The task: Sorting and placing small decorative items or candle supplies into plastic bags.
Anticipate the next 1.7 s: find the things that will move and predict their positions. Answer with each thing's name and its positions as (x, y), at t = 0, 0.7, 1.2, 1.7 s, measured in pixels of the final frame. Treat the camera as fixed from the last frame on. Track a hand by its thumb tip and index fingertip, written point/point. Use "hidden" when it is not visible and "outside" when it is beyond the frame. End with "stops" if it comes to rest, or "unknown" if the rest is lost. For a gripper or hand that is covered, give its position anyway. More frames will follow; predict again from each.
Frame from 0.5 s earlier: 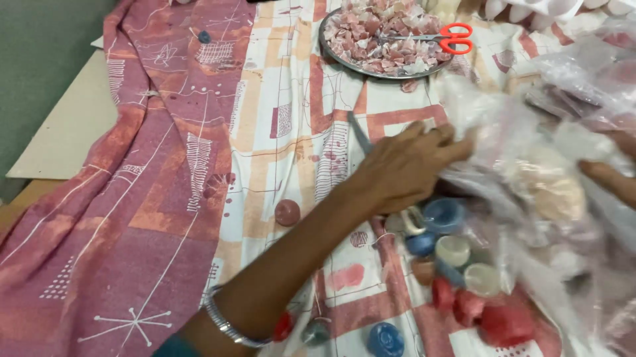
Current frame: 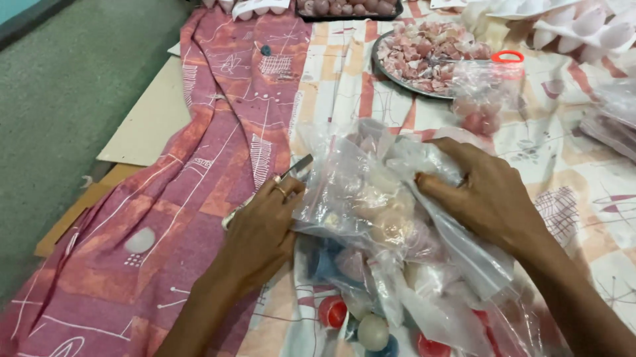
bunch of clear plastic bags with wax pieces: (393, 220) (358, 233) (378, 227) (389, 201)
left hand: (287, 227)/(303, 197) (269, 263)/(261, 185) (319, 248)/(326, 184) (346, 206)/(344, 167)
right hand: (420, 181)/(431, 146) (386, 202)/(395, 156) (436, 274)/(439, 161) (440, 203)/(420, 149)

